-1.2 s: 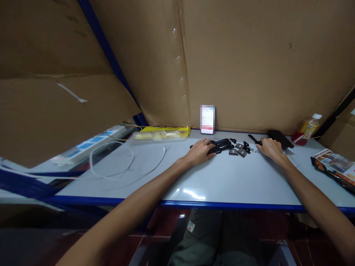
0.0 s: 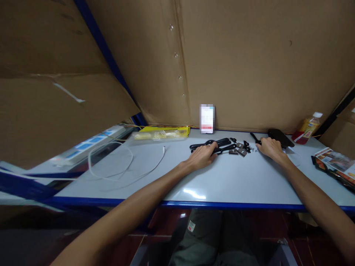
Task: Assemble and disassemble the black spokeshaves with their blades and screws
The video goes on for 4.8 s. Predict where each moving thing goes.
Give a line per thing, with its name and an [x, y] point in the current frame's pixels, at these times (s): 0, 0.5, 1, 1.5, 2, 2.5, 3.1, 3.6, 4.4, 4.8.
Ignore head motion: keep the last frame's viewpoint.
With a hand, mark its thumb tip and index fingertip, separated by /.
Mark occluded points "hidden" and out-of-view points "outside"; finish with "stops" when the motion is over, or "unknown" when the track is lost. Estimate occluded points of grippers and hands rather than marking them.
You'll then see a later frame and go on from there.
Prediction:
black spokeshave: [217, 151] [225, 161] [224, 163] [225, 163] [225, 163] [228, 166] stops
black cap iron: [247, 149] [247, 149] [247, 149] [246, 149] [243, 150] [241, 150] [228, 164] stops
steel spokeshave blade: [242, 151] [242, 151] [242, 151] [242, 151] [242, 151] [242, 151] hidden hidden [236, 154] [232, 152]
left hand: [214, 155]/[216, 149] [221, 165]/[224, 161] [222, 167]/[225, 162] [222, 167]/[225, 162] [222, 167]/[224, 162] [221, 171]/[226, 161] [216, 168]/[217, 166] [216, 167]/[218, 166] [216, 168]/[218, 166] [211, 165]/[212, 166]
right hand: [258, 144]/[262, 144] [260, 142]/[264, 143] [257, 151]/[251, 148] [246, 152]/[242, 152] [240, 149]/[243, 150] [239, 149]/[241, 152] [228, 162]/[229, 165] [228, 161]/[228, 163] [236, 158]/[241, 155] [234, 153]/[234, 150]

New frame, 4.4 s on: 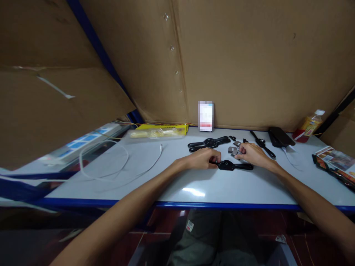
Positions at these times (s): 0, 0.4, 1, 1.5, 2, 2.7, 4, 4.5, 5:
steel spokeshave blade: [236, 153] [231, 152] [227, 155] [228, 158] [229, 160] hidden hidden hidden hidden
small silver screw: hidden hidden hidden hidden hidden hidden [243, 146] [232, 158] [230, 161]
left hand: [215, 167]/[217, 165] [210, 164]/[211, 165] [210, 164]/[213, 166] [211, 164]/[213, 165] [211, 163]/[213, 165] [211, 164]/[212, 164] [219, 160]/[220, 158] [216, 164]/[220, 165] [218, 163]/[221, 165]
right hand: [236, 157]/[241, 154] [234, 152]/[234, 149] [230, 156]/[230, 155] [229, 157]/[230, 157] [230, 161]/[229, 161] [236, 150]/[234, 151] [245, 149]/[241, 148] [231, 155]/[233, 157] [227, 160]/[231, 161]

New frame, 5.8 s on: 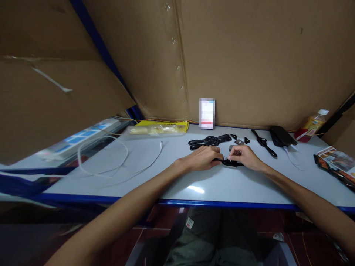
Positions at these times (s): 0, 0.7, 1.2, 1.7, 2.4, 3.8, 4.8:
right hand: [226, 158]/[231, 159] [230, 154]/[232, 158] [231, 151]/[229, 155] [228, 157]/[228, 161] [230, 156]/[231, 159] [236, 158]/[226, 161] [238, 157]/[230, 161]

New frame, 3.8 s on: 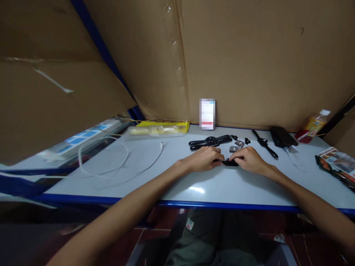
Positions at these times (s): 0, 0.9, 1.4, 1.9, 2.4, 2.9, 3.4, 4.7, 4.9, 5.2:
left hand: [219, 162]/[223, 164] [219, 162]/[223, 164] [219, 162]/[223, 164] [219, 162]/[223, 164] [219, 162]/[224, 159] [220, 163]/[228, 158] [219, 163]/[223, 160] [218, 162]/[221, 163] [218, 162]/[220, 163] [219, 163]/[225, 157]
right hand: [237, 159]/[226, 162] [238, 158]/[230, 162] [237, 159]/[229, 163] [237, 159]/[227, 163] [241, 164]/[232, 158] [242, 165]/[235, 165] [242, 164]/[235, 161] [241, 164]/[233, 163] [241, 164]/[233, 163] [241, 164]/[233, 160]

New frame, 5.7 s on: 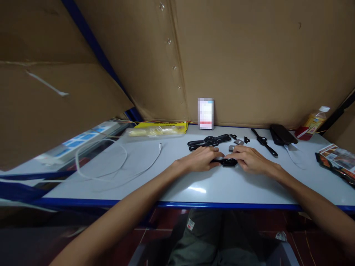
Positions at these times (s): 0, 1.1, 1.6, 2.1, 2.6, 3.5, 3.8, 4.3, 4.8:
right hand: [239, 158]/[224, 159] [237, 157]/[228, 159] [236, 158]/[227, 157] [238, 157]/[228, 155] [242, 163]/[230, 160] [242, 162]/[231, 162] [242, 162]/[231, 161] [242, 162]/[237, 164] [242, 162]/[238, 165]

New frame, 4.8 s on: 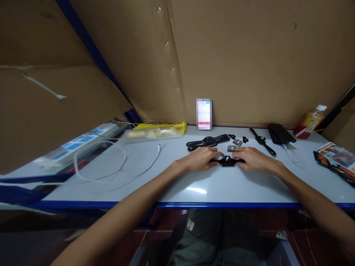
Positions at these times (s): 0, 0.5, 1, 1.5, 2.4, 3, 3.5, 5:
right hand: [241, 162]/[237, 165] [241, 162]/[236, 164] [240, 162]/[235, 163] [240, 162]/[235, 164] [240, 162]/[234, 163] [241, 162]/[235, 163] [242, 162]/[235, 164] [227, 158]/[228, 158]

